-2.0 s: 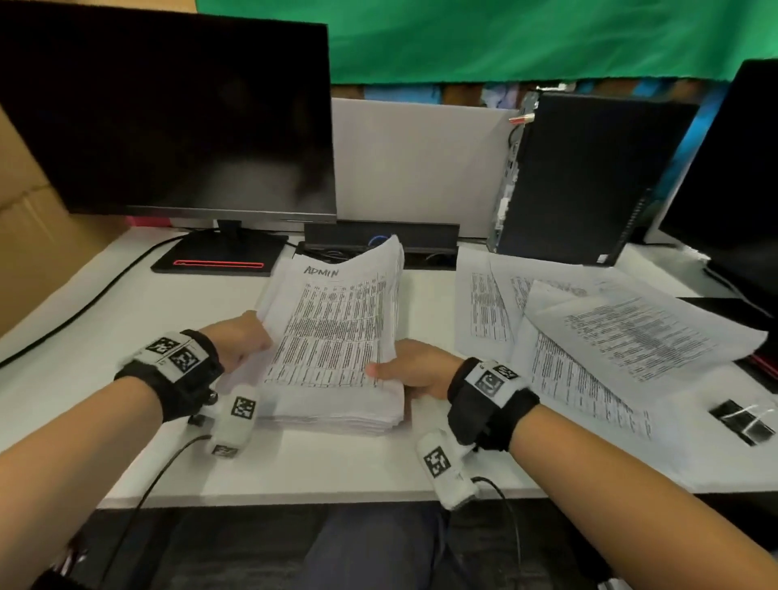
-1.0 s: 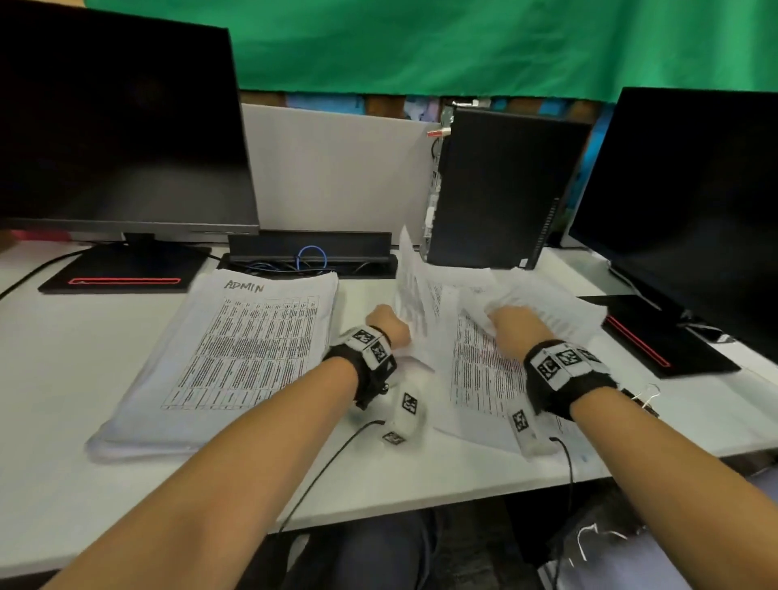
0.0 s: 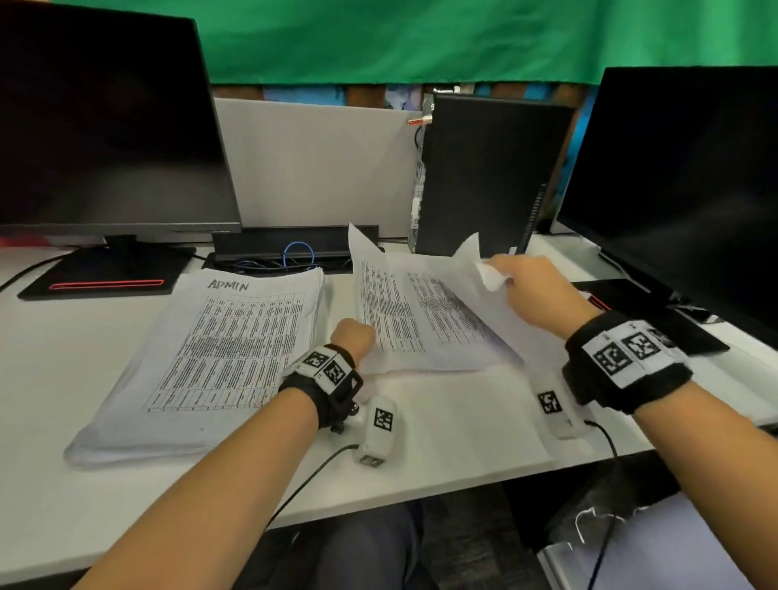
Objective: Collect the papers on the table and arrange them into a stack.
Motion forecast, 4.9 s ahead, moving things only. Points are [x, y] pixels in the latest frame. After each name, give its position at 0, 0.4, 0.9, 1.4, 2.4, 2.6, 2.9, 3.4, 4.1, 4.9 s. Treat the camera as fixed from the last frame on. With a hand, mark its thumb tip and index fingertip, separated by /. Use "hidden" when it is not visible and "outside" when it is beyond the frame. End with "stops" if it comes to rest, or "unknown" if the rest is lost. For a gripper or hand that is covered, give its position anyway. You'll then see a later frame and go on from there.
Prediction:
thin bunch of printed sheets: [450, 310] [433, 292] [436, 313] [431, 296] [427, 313] [424, 315] [430, 254] [277, 176] [154, 146] [179, 206]
left hand: [365, 332]/[364, 336] [352, 304]/[380, 315] [382, 343]/[358, 338] [373, 342]/[353, 338] [376, 337]/[369, 339] [372, 340]/[368, 330] [372, 306]/[372, 282] [219, 172]/[205, 144] [64, 26]/[60, 6] [141, 224]/[155, 228]
right hand: [513, 280]/[482, 268] [410, 325]/[379, 306] [518, 317]/[532, 321] [511, 307]/[519, 309] [498, 300]/[496, 314] [482, 314]/[484, 322] [486, 277]/[473, 273] [350, 201]/[345, 184] [215, 19]/[222, 21] [239, 244]/[255, 229]

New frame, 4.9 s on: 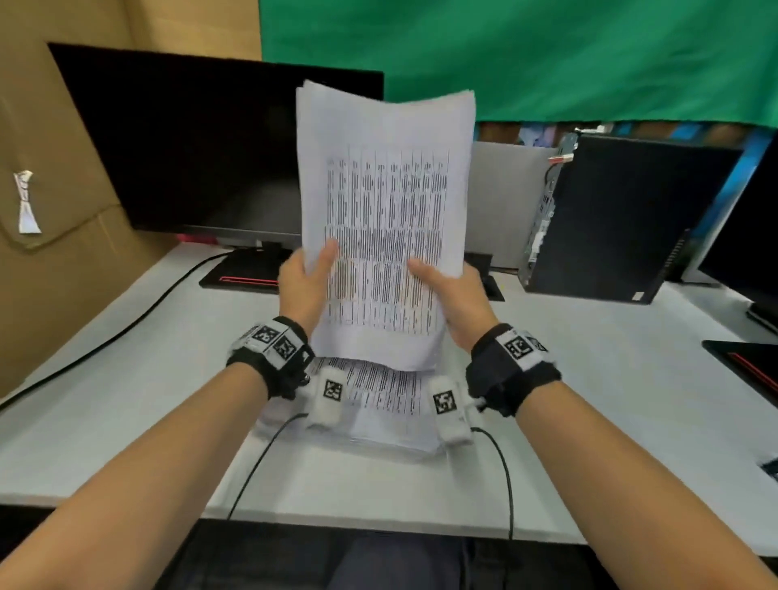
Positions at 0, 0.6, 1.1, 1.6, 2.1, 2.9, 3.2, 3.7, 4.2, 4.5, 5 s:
thick stack of printed papers: [377, 401] [377, 401] [377, 401] [377, 351] [447, 193] [426, 278] [467, 245] [428, 314] [426, 272] [427, 319] [434, 310]
thin bunch of printed sheets: [383, 231] [376, 321] [369, 347] hidden hidden hidden hidden hidden hidden hidden hidden
left hand: [332, 241]/[336, 244] [318, 304]/[313, 314] [320, 318]/[310, 337] [327, 333]/[318, 326] [372, 229]/[358, 194] [391, 262]/[381, 255] [387, 308]/[401, 316] [319, 284]/[328, 270] [311, 262]/[313, 241] [324, 298]/[337, 274] [326, 277]/[327, 260]
right hand: [407, 266]/[415, 252] [408, 333]/[405, 318] [398, 370]/[401, 353] [414, 362]/[411, 359] [463, 226]/[471, 205] [463, 254]/[467, 237] [512, 241]/[524, 227] [517, 307]/[505, 297] [519, 279]/[520, 258] [525, 328]/[510, 298] [515, 293]/[514, 273]

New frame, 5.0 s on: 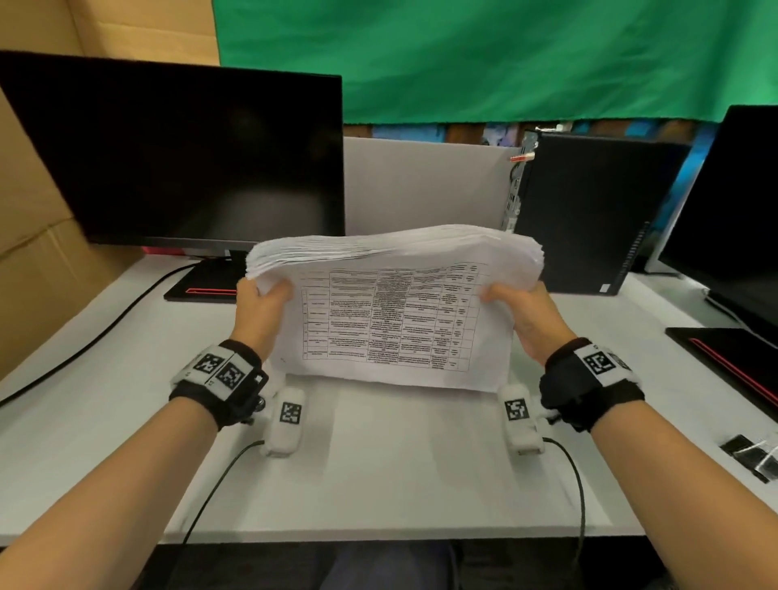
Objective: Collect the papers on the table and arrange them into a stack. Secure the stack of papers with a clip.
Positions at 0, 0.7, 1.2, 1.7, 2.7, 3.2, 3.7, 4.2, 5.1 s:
thick stack of printed papers: [391, 313] [388, 334] [418, 290] [401, 365] [445, 440] [440, 443] [444, 445] [445, 433] [478, 330]
black binder clip: [751, 457] [751, 457] [751, 457] [751, 457] [392, 279] [395, 323] [385, 341] [425, 318] [515, 179]
left hand: [290, 284]/[291, 266] [282, 297]/[277, 295] [314, 276]/[326, 279] [314, 333]/[293, 320] [380, 353]/[372, 323] [388, 340]/[391, 341] [389, 342]/[393, 339] [374, 332]/[394, 322] [432, 203]/[464, 185]
right hand: [481, 290]/[478, 271] [467, 330]/[460, 308] [489, 301]/[480, 294] [569, 344]/[605, 336] [415, 277]/[405, 281] [409, 316]/[400, 320] [386, 298]/[385, 328] [438, 291]/[429, 303] [500, 106]/[528, 130]

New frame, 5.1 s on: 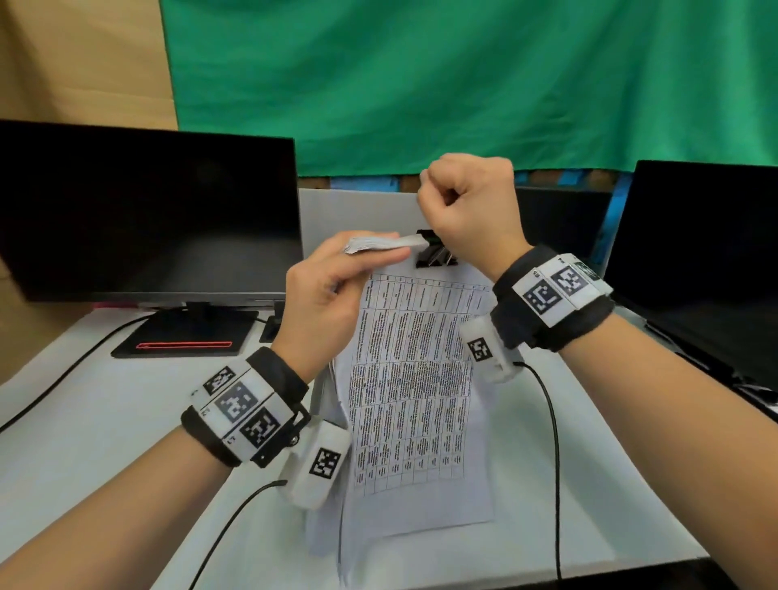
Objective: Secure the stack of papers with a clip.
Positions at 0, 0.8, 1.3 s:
thick stack of printed papers: [411, 389] [378, 365] [371, 403]
black binder clip: [435, 249] [381, 276] [362, 343]
left hand: [372, 263]/[400, 247] [331, 351]/[318, 353] [329, 408]/[306, 405]
right hand: [428, 176]/[452, 198] [421, 356]/[429, 363] [400, 409]/[423, 403]

